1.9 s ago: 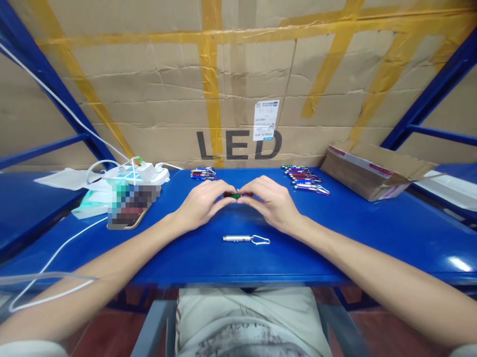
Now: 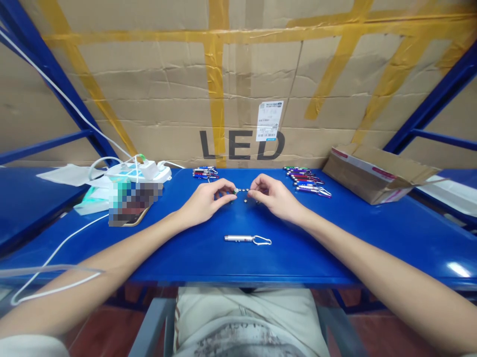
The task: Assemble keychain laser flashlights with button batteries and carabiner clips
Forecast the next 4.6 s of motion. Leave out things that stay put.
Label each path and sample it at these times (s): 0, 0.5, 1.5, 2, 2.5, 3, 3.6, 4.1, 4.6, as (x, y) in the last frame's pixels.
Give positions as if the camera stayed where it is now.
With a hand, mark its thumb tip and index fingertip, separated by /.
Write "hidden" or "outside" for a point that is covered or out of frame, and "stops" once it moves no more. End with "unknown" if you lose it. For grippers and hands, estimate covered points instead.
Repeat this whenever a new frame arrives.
right hand: (247, 192)/(253, 192) (245, 193)/(248, 192) (241, 199)/(245, 198) (246, 193)/(249, 190) (244, 201)/(239, 197) (250, 196)/(242, 192) (248, 201)/(248, 205) (247, 194)/(248, 193) (241, 199)/(244, 196)

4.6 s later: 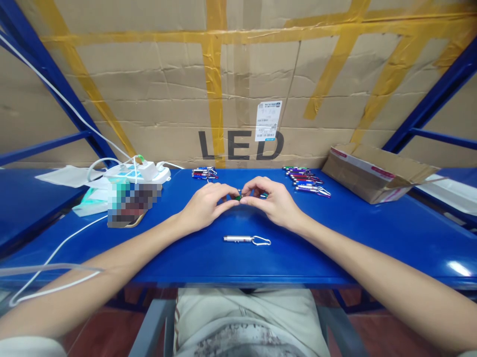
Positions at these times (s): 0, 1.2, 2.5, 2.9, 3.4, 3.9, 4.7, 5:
right hand: (240, 199)/(243, 196) (256, 202)/(255, 207) (246, 199)/(247, 202) (240, 201)/(246, 205) (241, 195)/(246, 196) (247, 196)/(246, 198) (244, 195)/(245, 190) (248, 196)/(244, 198)

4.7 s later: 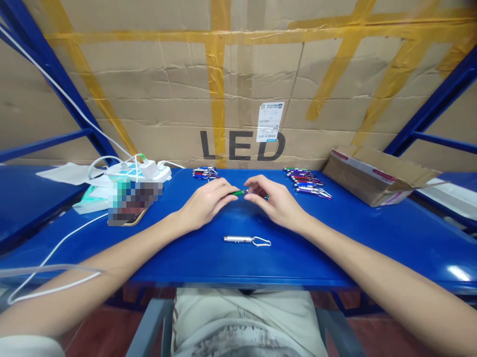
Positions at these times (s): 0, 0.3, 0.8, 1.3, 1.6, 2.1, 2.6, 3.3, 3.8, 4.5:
green carabiner clip: hidden hidden hidden hidden hidden (262, 194) (261, 194) (257, 197) (255, 206) (256, 202)
right hand: (245, 196)/(246, 190) (250, 196)/(245, 198) (242, 200)/(249, 203) (241, 200)/(249, 204) (240, 201)/(249, 204) (265, 192)/(266, 192) (263, 196)/(264, 199) (259, 194)/(252, 199) (257, 204)/(254, 208) (259, 200)/(256, 206)

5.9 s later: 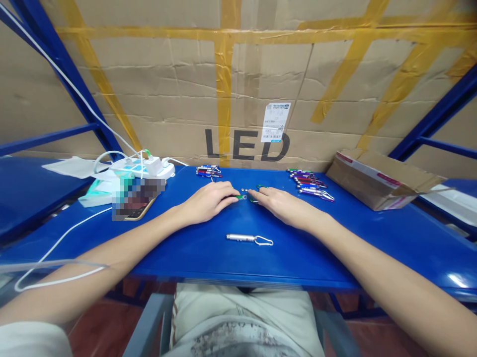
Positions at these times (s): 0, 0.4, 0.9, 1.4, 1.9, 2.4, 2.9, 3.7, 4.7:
green flashlight body: (236, 197) (236, 198) (237, 199) (239, 201) (241, 200) (241, 196) (239, 191) (243, 210) (243, 225)
green carabiner clip: (254, 200) (254, 201) (255, 202) (253, 199) (251, 197) (251, 194) (255, 190) (258, 209) (262, 227)
flashlight end cap with ring: (243, 197) (243, 198) (244, 199) (245, 201) (247, 200) (247, 196) (246, 191) (249, 210) (252, 225)
left hand: (238, 199)/(241, 198) (238, 200)/(240, 199) (238, 201)/(241, 200) (239, 203)/(242, 201) (240, 203)/(245, 200) (240, 198)/(248, 196) (238, 194)/(243, 191) (241, 212)/(241, 211) (246, 226)/(246, 226)
right hand: (260, 201)/(247, 195) (259, 200)/(258, 204) (258, 203)/(259, 206) (257, 202)/(253, 201) (252, 199)/(248, 195) (252, 197)/(247, 194) (256, 195)/(248, 190) (260, 212)/(258, 207) (262, 229)/(269, 227)

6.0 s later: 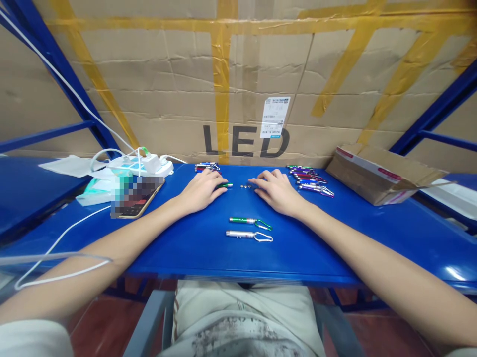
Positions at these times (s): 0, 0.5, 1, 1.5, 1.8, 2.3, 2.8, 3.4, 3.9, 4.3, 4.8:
green flashlight body: (225, 185) (226, 189) (226, 191) (230, 188) (231, 185) (236, 187) (239, 190) (238, 190) (234, 183) stops
left hand: (227, 188)/(229, 183) (226, 189)/(227, 188) (227, 191)/(230, 190) (232, 191)/(233, 188) (235, 190)/(237, 187) (239, 193)/(240, 187) (241, 195)/(243, 189) (240, 194)/(244, 189) (239, 190)/(241, 182) (239, 191)/(243, 180) (238, 191)/(238, 183)
right hand: (256, 188)/(249, 181) (251, 190)/(242, 188) (249, 193)/(246, 196) (253, 191)/(253, 192) (251, 193)/(248, 191) (251, 188)/(248, 186) (247, 193)/(249, 191) (245, 197)/(248, 191) (254, 189)/(246, 183) (250, 192)/(249, 194) (252, 195)/(251, 196)

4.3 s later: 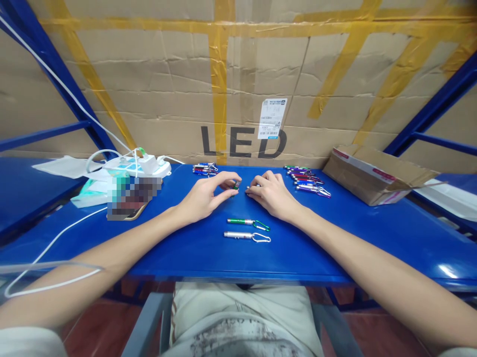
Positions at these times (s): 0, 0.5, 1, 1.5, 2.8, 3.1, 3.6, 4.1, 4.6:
green flashlight body: (231, 183) (230, 185) (235, 189) (236, 190) (235, 191) (234, 186) (230, 186) (235, 192) (233, 187)
left hand: (237, 193)/(241, 181) (236, 192)/(236, 184) (237, 195)/(238, 190) (236, 196)/(240, 189) (237, 197)/(240, 192) (237, 195)/(240, 184) (234, 192)/(237, 188) (237, 198)/(239, 192) (235, 193)/(236, 188)
right hand: (248, 193)/(247, 195) (250, 196)/(249, 196) (254, 191)/(254, 191) (246, 193)/(248, 191) (245, 194)/(250, 185) (250, 190)/(250, 186) (252, 186)/(251, 185) (254, 191)/(244, 190) (255, 190)/(252, 194)

